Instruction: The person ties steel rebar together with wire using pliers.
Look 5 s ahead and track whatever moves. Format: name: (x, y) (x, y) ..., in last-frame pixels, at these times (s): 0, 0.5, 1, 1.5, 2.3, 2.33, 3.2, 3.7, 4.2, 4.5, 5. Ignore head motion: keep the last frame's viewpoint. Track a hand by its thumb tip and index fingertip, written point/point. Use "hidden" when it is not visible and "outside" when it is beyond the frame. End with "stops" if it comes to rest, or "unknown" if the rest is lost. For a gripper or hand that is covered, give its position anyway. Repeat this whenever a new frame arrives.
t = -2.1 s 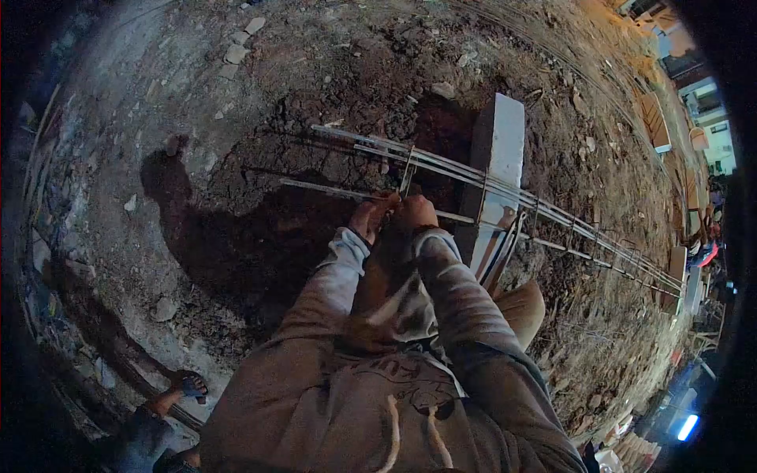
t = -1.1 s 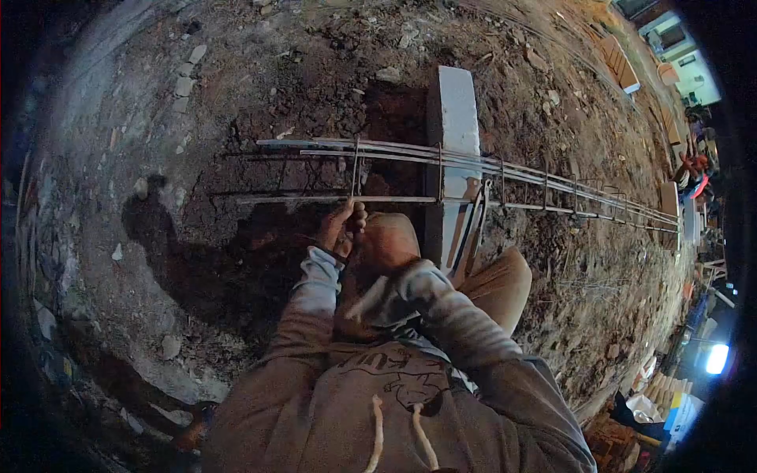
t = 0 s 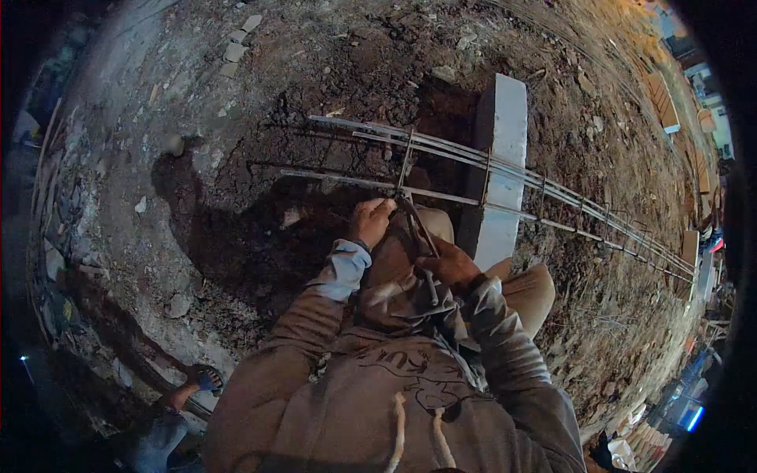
long steel pliers: (419, 236) (410, 238) (420, 235) (434, 226) (424, 240) (426, 241) (417, 236) (442, 256) (669, 399) hidden (638, 459)
bunch of thin tie wires: hidden hidden hidden hidden hidden hidden hidden (306, 251) (589, 228) (683, 299) (650, 381)
left hand: (393, 198)/(391, 208) (398, 198)/(402, 210) (423, 195)/(418, 216) (421, 192)/(428, 205) (414, 194)/(418, 211) (415, 194)/(420, 210) (347, 224)/(349, 217) (309, 252)/(307, 252) (593, 261)/(561, 228) (681, 320)/(669, 317) (653, 382)/(648, 366)
right hand: (418, 260)/(418, 235) (404, 258)/(405, 270) (426, 272)/(439, 256) (443, 262)/(460, 247) (417, 273)/(432, 269) (423, 272)/(437, 265) (425, 267)/(425, 266) (449, 303)/(442, 298) (654, 441)/(637, 432) unknown

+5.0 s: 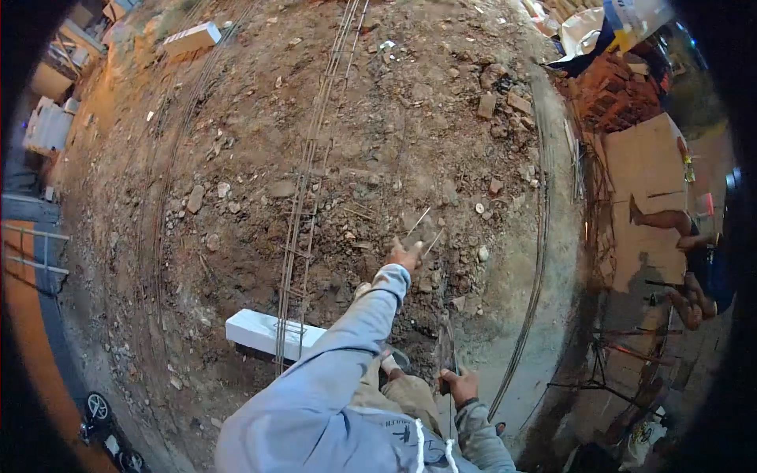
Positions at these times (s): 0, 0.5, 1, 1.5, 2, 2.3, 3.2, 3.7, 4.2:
long steel pliers: (446, 355) (360, 256) (310, 165) (294, 83) (194, 83) (187, 96) (257, 99) (288, 66) (285, 44)
bunch of thin tie wires: (420, 234) (342, 240) (375, 155) (374, 105) (342, 66) (401, 77) (410, 98) (412, 104) (435, 35)
left hand: (417, 243)/(402, 239) (362, 234)/(374, 241) (316, 145)/(325, 161) (305, 70)/(313, 85) (201, 72)/(208, 79) (194, 91)/(191, 101) (263, 99)/(254, 101) (294, 69)/(286, 71) (289, 47)/(285, 49)
right hand: (445, 370)/(445, 371) (375, 285)/(375, 288) (372, 156)/(372, 172) (369, 104)/(375, 109) (342, 58)/(350, 67) (397, 69)/(407, 81) (406, 103)/(411, 102) (418, 103)/(419, 107) (439, 26)/(440, 42)

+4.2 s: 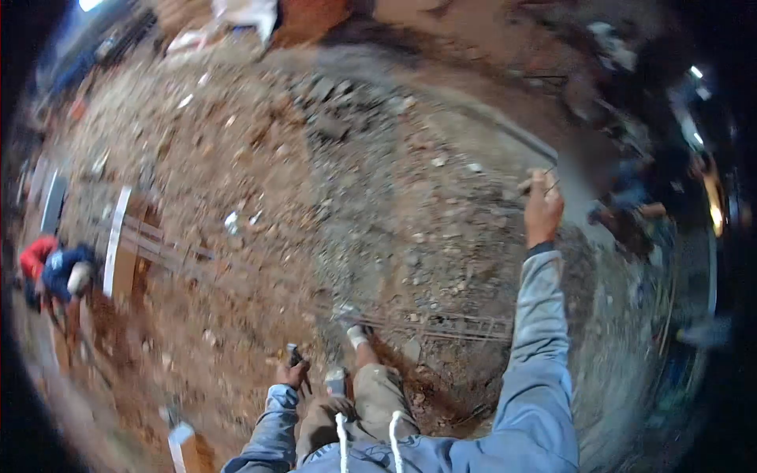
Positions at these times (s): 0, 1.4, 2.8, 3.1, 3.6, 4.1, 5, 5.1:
long steel pliers: (297, 364) (554, 439) (570, 372) hidden hidden hidden hidden hidden
long steel rebar cage: (302, 302) (302, 302) (302, 302) (512, 335) stops
bunch of thin tie wires: (544, 181) hidden (550, 364) hidden hidden hidden hidden hidden
left hand: (305, 359)/(304, 363) (540, 429)/(535, 424) (553, 366)/(550, 363) (537, 349)/(534, 344) (528, 345)/(528, 338) stops
right hand: (538, 172)/(530, 176) (554, 443)/(555, 435) (567, 375)/(567, 374) (572, 343)/(571, 343) (571, 337)/(572, 334) (571, 337)/(572, 333) (573, 330)/(574, 329) (574, 328)/(574, 324)

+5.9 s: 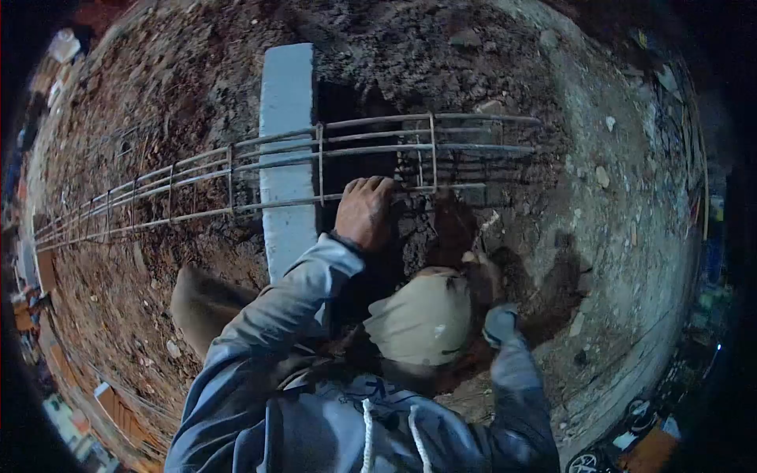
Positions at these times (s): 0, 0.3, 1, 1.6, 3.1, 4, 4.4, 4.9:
left hand: (403, 206)/(395, 190) (443, 190)/(421, 189) (440, 185)/(422, 176) (440, 188)/(428, 177) (406, 224)/(425, 206) (424, 185)/(428, 169) (414, 181)/(422, 175) (428, 225)/(444, 205)
right hand: (467, 254)/(474, 251) (461, 234)/(464, 226) (468, 250)/(458, 243) (454, 209)/(447, 194) (438, 197)/(441, 196) (441, 201)/(442, 196) (440, 198)/(442, 198) (449, 218)/(449, 211)

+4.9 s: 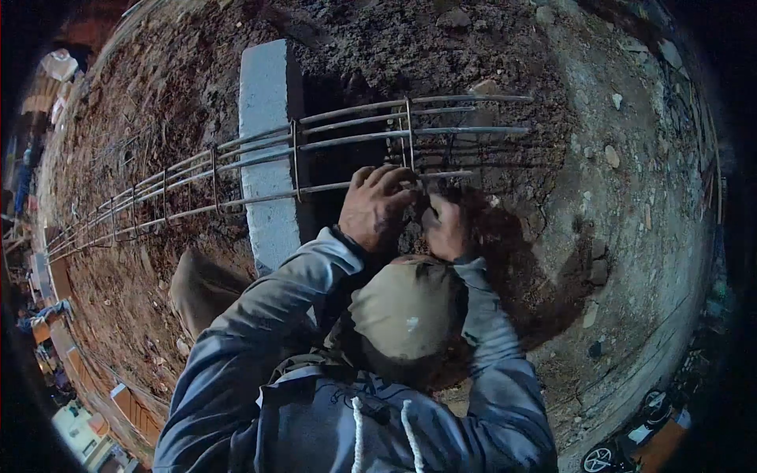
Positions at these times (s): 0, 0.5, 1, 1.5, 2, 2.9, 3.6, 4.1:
left hand: (403, 212)/(420, 190) (391, 196)/(410, 180) (407, 203)/(406, 211) (424, 188)/(415, 188) (414, 199)/(407, 202) (406, 201)/(410, 204) (440, 215)/(438, 218) (443, 186)/(449, 203)
right hand: (432, 204)/(433, 196) (417, 187)/(423, 189) (431, 243)/(432, 237) (475, 261)/(484, 257) (461, 300)/(460, 284) (460, 252)/(451, 210) (437, 251)/(432, 252) (440, 258)/(465, 240)

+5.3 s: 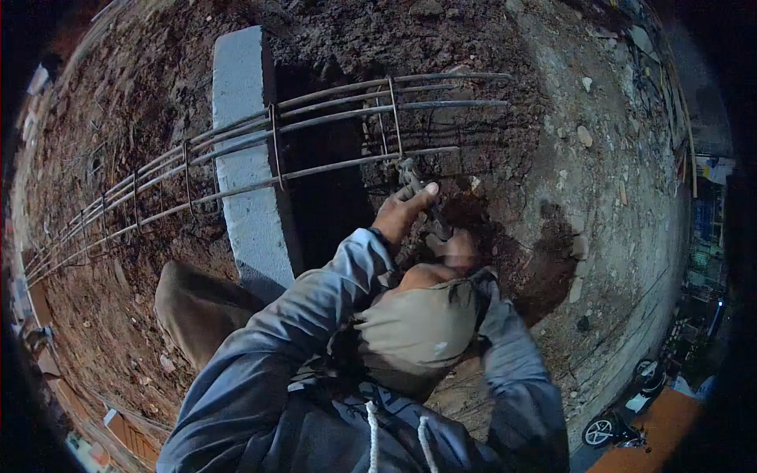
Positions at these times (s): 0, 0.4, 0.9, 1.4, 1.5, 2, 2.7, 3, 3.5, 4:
long steel pliers: (425, 201) (416, 197) (426, 202) (419, 201) (423, 204) (402, 198) hidden hidden hidden hidden
left hand: (432, 186)/(439, 192) (427, 176)/(430, 190) (418, 174)/(428, 179) (419, 180)/(421, 189) (415, 191)/(415, 192) (348, 213)/(340, 231) (282, 195)/(261, 179) (271, 197)/(263, 179) (275, 202)/(276, 191) (275, 198)/(276, 189)
right hand: (433, 239)/(437, 234) (433, 239)/(433, 231) (432, 236)/(423, 220) (424, 230)/(428, 215) (423, 237)/(426, 234) (375, 223)/(374, 211) (372, 196)/(373, 211) (365, 215)/(366, 225) (345, 200)/(337, 195) (306, 192)/(290, 183)

